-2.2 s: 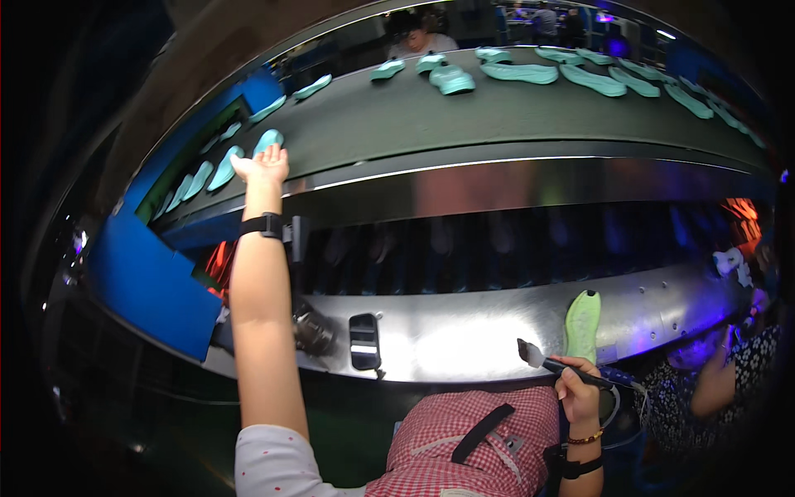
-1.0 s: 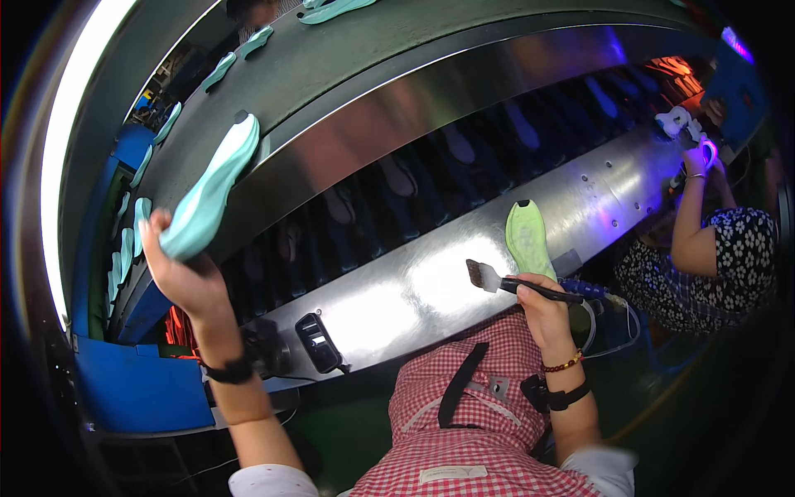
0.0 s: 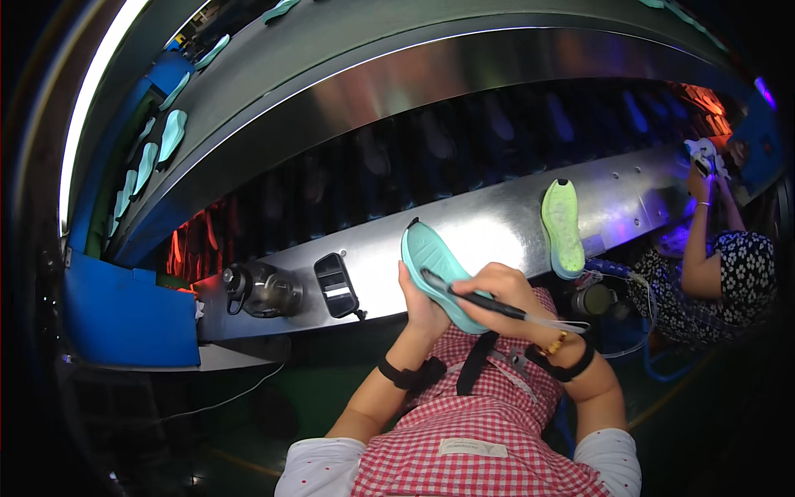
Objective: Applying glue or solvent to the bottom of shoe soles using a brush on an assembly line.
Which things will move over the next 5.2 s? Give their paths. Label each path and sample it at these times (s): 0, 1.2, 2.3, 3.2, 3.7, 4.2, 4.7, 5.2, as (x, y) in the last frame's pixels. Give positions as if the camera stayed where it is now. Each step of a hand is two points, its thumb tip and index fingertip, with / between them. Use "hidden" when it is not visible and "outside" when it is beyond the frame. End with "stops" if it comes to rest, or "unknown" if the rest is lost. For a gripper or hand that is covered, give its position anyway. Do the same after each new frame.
mint-green shoe sole: (443, 273) (411, 262) (494, 299) (441, 278) (429, 280) (412, 265) (443, 235) (451, 221)
black-handled glue brush: (478, 299) (510, 302) (525, 343) (515, 307) (529, 336) (507, 344) (498, 325) (501, 314)
left hand: (400, 264)/(443, 248) (343, 263)/(409, 229) (465, 293)/(486, 286) (385, 243)/(457, 241) (365, 255)/(436, 234) (337, 252)/(415, 216) (389, 261)/(443, 229) (389, 248)/(437, 219)
right hand: (469, 304)/(463, 288) (506, 329)/(497, 309) (523, 356)/(507, 349) (513, 321)/(508, 302) (500, 347)/(492, 332) (502, 353)/(488, 338) (498, 326)/(488, 311) (501, 320)/(489, 304)

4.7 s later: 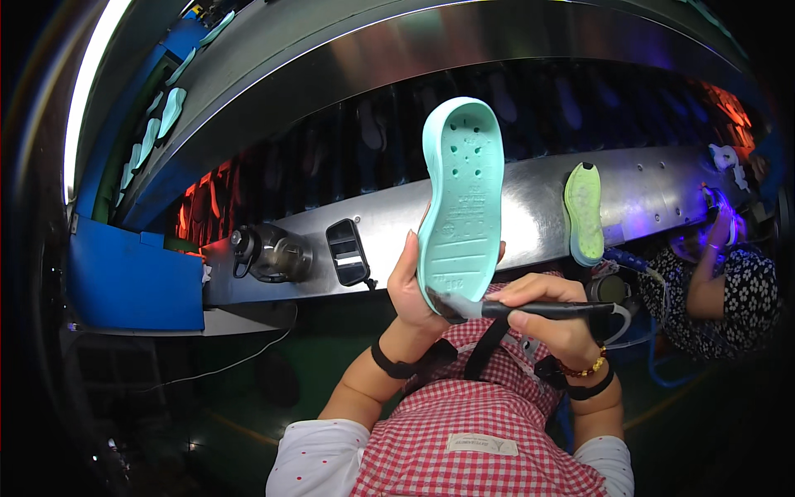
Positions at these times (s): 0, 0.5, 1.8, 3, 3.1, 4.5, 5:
mint-green shoe sole: (463, 207) (472, 194) (497, 242) (200, 77) stops
black-handled glue brush: (515, 309) (521, 298) (541, 262) (564, 239) (563, 238) (543, 215) (560, 221)
left hand: (404, 232)/(463, 201) (404, 218)/(457, 191) (466, 232)/(493, 223) (293, 62)/(300, 61) (289, 67)/(297, 64) (313, 52)/(316, 51) (313, 52)/(317, 51)
right hand: (515, 310)/(506, 293) (519, 305)/(508, 286) (540, 273)/(528, 256) (573, 239)/(566, 232) (571, 239)/(564, 233) (563, 217)/(548, 217) (571, 217)/(562, 211)

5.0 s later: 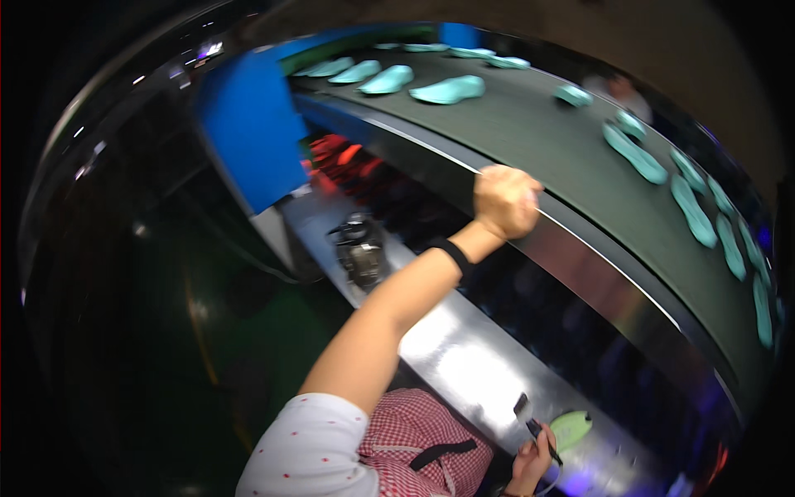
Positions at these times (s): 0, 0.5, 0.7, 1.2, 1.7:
black-handled glue brush: (537, 430) (528, 429) (534, 444) (531, 470) (531, 459)
left hand: (531, 193)/(533, 192) outside outside outside unknown
right hand: (545, 434)/(545, 426) (533, 436)/(533, 431) (537, 447)/(539, 439) (533, 469)/(534, 462) (532, 457)/(534, 450)

